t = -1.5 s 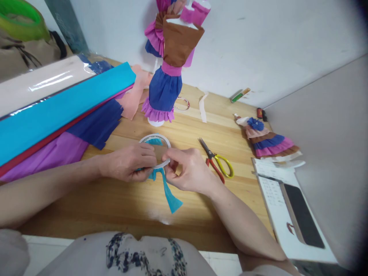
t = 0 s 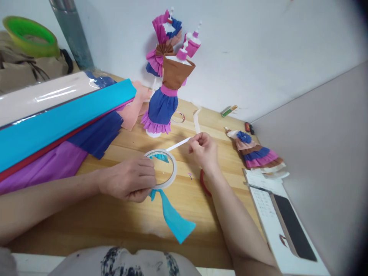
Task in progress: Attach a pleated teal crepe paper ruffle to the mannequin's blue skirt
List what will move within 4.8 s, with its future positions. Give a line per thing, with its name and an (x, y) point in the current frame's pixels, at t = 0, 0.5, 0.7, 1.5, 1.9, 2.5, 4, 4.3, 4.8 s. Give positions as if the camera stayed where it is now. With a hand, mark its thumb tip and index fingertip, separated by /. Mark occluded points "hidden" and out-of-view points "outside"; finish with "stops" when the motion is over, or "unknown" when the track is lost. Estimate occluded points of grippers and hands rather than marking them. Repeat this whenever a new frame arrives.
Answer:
white double-sided tape roll: (160, 169) (155, 160) (151, 157) (151, 154) (152, 155) (154, 156) (152, 154) stops
teal crepe paper ruffle strip: (168, 207) (168, 188) (164, 176) (158, 168) (158, 169) (162, 167) (162, 163) stops
left hand: (152, 183)/(142, 193) (151, 172)/(144, 182) (151, 168)/(144, 178) (151, 165)/(142, 175) (152, 166)/(142, 177) (153, 168)/(146, 179) (151, 165)/(145, 175) (149, 164)/(143, 174) (149, 163)/(143, 173)
right hand: (188, 139)/(193, 143) (182, 157)/(187, 165) (168, 181)/(174, 183) (160, 169)/(164, 174) (161, 165)/(164, 171) (166, 164)/(172, 168) (168, 165)/(168, 153) (166, 170)/(168, 160) (165, 173)/(163, 168)

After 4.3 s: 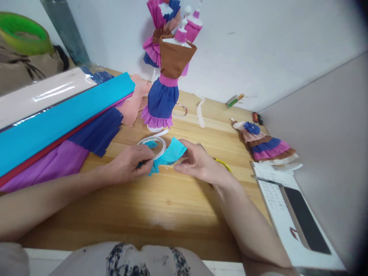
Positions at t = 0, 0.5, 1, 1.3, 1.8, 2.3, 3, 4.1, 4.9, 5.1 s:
right hand: (168, 167)/(170, 155) (167, 170)/(165, 164) (172, 156)/(176, 154) (173, 163)/(169, 159) (168, 164)/(169, 165) (163, 162)/(169, 166) (165, 159)/(171, 161) stops

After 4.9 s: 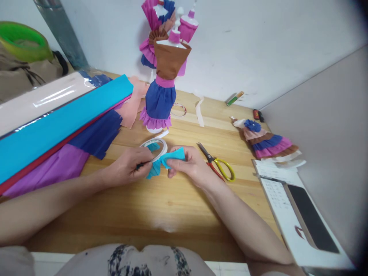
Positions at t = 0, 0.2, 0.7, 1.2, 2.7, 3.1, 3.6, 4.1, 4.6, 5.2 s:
white double-sided tape roll: (153, 151) (153, 151) (153, 152) (153, 152) (156, 153) (160, 154) (162, 154) (154, 154) (163, 152) (163, 149)
teal crepe paper ruffle strip: (162, 161) (162, 161) (161, 163) (161, 164) (160, 167) (158, 168) (158, 170) (158, 169) (160, 168) (160, 164)
left hand: (151, 161)/(146, 173) (152, 162)/(146, 173) (153, 162)/(145, 173) (154, 162)/(145, 173) (154, 167)/(146, 176) (158, 169)/(158, 172) (148, 164)/(163, 165) (159, 171)/(152, 177) (179, 159)/(160, 166) (179, 153)/(161, 163)
right hand: (163, 162)/(170, 164) (163, 161)/(169, 162) (165, 161)/(165, 162) (162, 163)/(168, 162) (163, 164)/(172, 152) (167, 162)/(177, 152) (170, 159)/(176, 151) (162, 160)/(171, 154) (170, 155)/(176, 153) (173, 153)/(177, 150)

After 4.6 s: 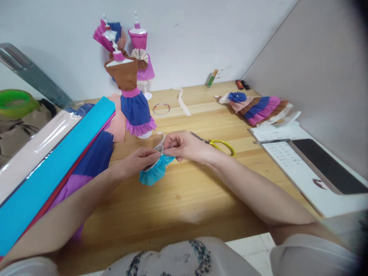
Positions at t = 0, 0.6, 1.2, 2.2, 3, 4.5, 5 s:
white double-sided tape roll: (153, 155) (152, 152) (150, 152) (150, 150) (151, 153) (146, 147) (145, 146)
teal crepe paper ruffle strip: (155, 170) (154, 166) (153, 165) (155, 164) (153, 165) (154, 155) (154, 155)
left hand: (168, 156)/(156, 168) (164, 151)/(157, 165) (163, 151)/(156, 165) (159, 153)/(150, 168) (161, 152)/(151, 166) (153, 145)/(143, 158) (153, 147)/(142, 158)
right hand: (161, 155)/(166, 151) (161, 152)/(165, 149) (160, 150)/(161, 152) (161, 156)/(164, 157) (163, 155)/(163, 157) (151, 162)/(160, 161) (152, 166)/(158, 164)

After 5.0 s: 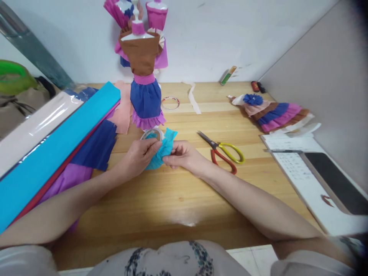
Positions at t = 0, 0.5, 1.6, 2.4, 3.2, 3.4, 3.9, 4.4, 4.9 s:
white double-sided tape roll: (151, 141) (156, 144) (157, 146) (157, 145) (158, 146) stops
teal crepe paper ruffle strip: (161, 152) (166, 157) (168, 161) stops
left hand: (160, 143)/(148, 154) (165, 152)/(152, 163) (167, 156)/(153, 166) (167, 154)/(153, 165) (167, 153)/(156, 166) (169, 154)/(158, 167) (173, 156)/(159, 169) (170, 154)/(158, 167) (169, 154)/(158, 167)
right hand: (158, 164)/(164, 163) (171, 152)/(174, 149) (172, 156)/(175, 158) (170, 153)/(173, 156) (171, 150)/(172, 153) (169, 151)/(175, 152) (176, 155)/(177, 157) stops

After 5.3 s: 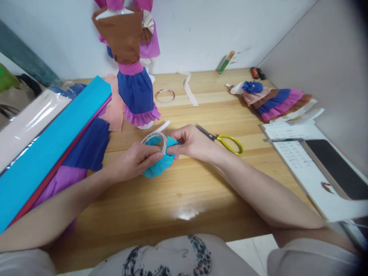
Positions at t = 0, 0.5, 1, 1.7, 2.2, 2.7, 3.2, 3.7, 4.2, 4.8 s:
white double-sided tape roll: (154, 145) (148, 137) (147, 137) (150, 140) (151, 140) (151, 140) (152, 140) (151, 141) (153, 141) (155, 142)
teal crepe paper ruffle strip: (161, 161) (159, 149) (159, 148) (162, 152) (161, 154) (161, 154) (162, 154) (162, 155) (163, 155) (164, 157)
left hand: (165, 154)/(155, 169) (158, 144)/(146, 158) (156, 142)/(145, 157) (160, 149)/(149, 162) (160, 149)/(151, 162) (161, 149)/(148, 162) (161, 149)/(149, 162) (161, 150)/(149, 163) (162, 151)/(149, 163) (163, 153)/(153, 166)
right hand: (163, 153)/(171, 153) (165, 152)/(165, 149) (164, 161)/(166, 158) (164, 144)/(171, 144) (165, 146)/(176, 148) (166, 147)/(171, 147) (166, 145)/(171, 147) (163, 144)/(168, 146) (165, 144)/(173, 146) (167, 142)/(171, 146)

